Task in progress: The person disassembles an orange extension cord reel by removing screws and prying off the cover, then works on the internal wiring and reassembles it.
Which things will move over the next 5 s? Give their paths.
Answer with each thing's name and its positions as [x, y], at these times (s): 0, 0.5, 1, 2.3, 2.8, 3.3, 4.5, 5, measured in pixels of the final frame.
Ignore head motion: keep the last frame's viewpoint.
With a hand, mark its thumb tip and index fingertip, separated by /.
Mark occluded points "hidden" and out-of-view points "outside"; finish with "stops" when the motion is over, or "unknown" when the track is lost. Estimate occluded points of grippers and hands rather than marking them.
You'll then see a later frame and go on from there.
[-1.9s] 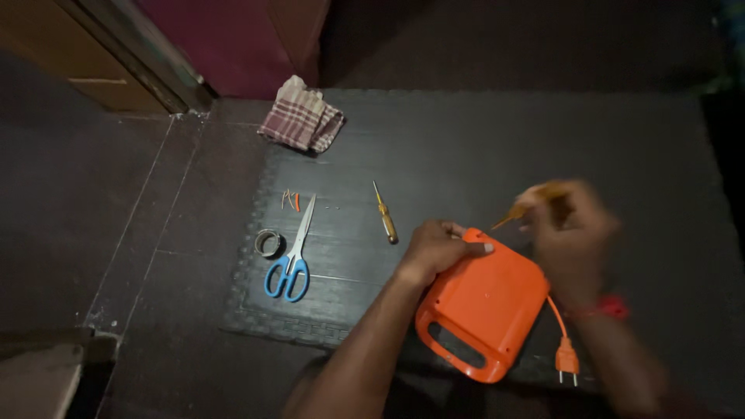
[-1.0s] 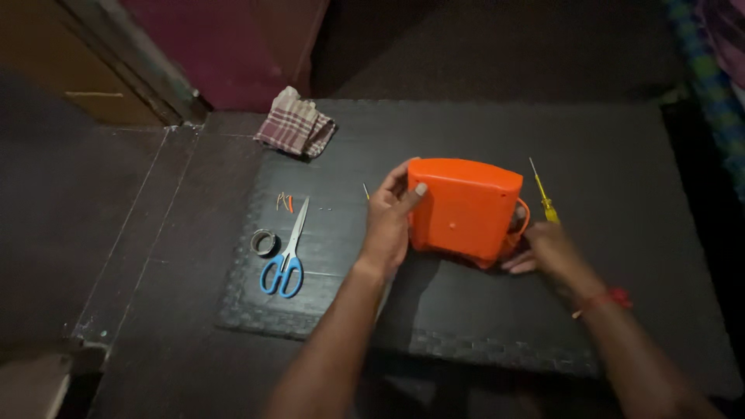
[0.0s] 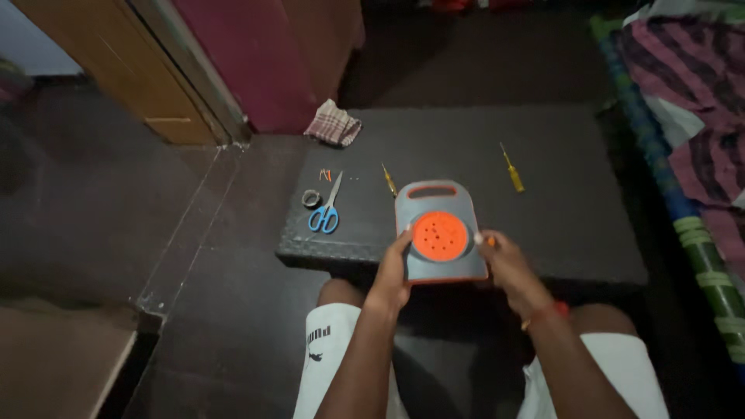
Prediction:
orange and grey extension cord reel: [439, 233] [426, 236] [403, 241] [419, 247] [422, 248] [380, 228] [404, 247] [399, 234]
left hand: [408, 227]/[426, 223] [393, 236]/[411, 241] [358, 246]/[378, 237] [373, 243]/[393, 252] [376, 238]/[391, 245] [330, 225]/[352, 235] [361, 232]/[371, 252] [355, 224]/[371, 237]
right hand: [477, 241]/[480, 236] [584, 238]/[585, 245] [568, 255]/[611, 237] [471, 280]/[471, 269] [466, 287]/[466, 283] [592, 233]/[602, 225] [447, 287]/[445, 286] [557, 249]/[583, 232]

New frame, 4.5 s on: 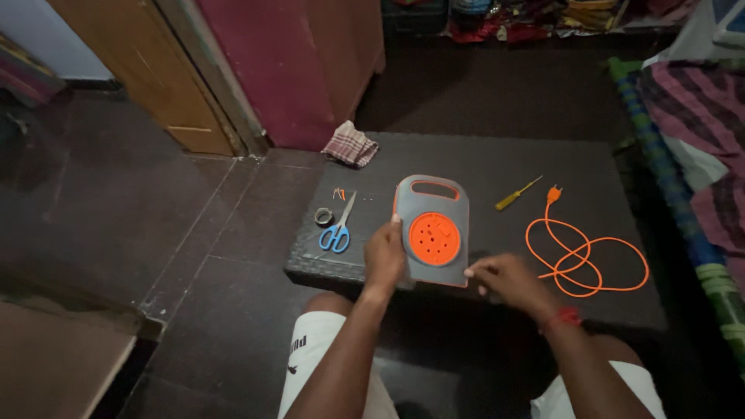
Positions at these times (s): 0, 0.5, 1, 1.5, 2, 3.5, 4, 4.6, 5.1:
orange and grey extension cord reel: [433, 233] [430, 221] [434, 222] [434, 222] [423, 217] [450, 237] stops
left hand: [397, 216]/[403, 237] [392, 210]/[403, 224] [394, 213]/[405, 226] [396, 212]/[409, 230] [384, 211]/[400, 224] [420, 222]/[419, 233] [424, 222]/[425, 239] [417, 221]/[420, 230] [416, 224]/[420, 240]
right hand: [469, 274]/[467, 274] [571, 245]/[595, 231] [539, 259]/[544, 246] [487, 274]/[483, 243] [595, 236]/[591, 238] [447, 282]/[436, 259] [487, 264]/[473, 241] [452, 283]/[434, 250] [479, 266]/[472, 254]

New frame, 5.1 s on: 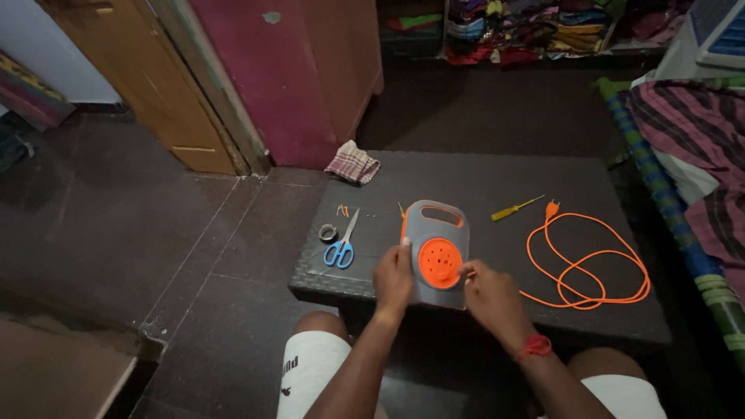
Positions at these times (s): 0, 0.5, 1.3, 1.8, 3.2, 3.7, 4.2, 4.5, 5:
right hand: [467, 280]/[460, 269] [450, 285]/[433, 255] [438, 295]/[427, 269] [474, 282]/[465, 267] [450, 294]/[432, 263] [461, 291]/[449, 280] [474, 282]/[454, 250] [464, 286]/[452, 276] [465, 287]/[445, 249]

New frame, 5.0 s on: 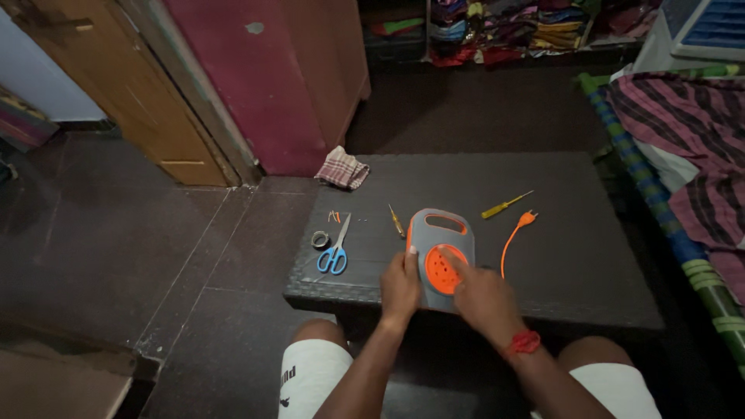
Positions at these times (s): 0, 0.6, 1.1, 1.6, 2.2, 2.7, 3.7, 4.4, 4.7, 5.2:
orange and grey extension cord reel: [441, 261] [440, 259] [436, 252] [440, 255] [443, 259] [426, 252] [474, 267] [471, 263] stops
left hand: [412, 248]/[414, 260] [410, 248]/[413, 260] [406, 242]/[409, 252] [409, 248]/[413, 258] [411, 246]/[415, 262] [388, 248]/[408, 253] [445, 308]/[419, 281] [445, 326]/[425, 285] [449, 309]/[420, 279] [449, 273]/[422, 261]
right hand: [465, 285]/[444, 248] [445, 294]/[431, 278] [476, 281]/[463, 255] [442, 290]/[428, 270] [463, 269]/[451, 244] [496, 277]/[494, 272] [494, 289]/[490, 296] [481, 297]/[486, 310] [517, 276]/[519, 285] [502, 267]/[503, 269]

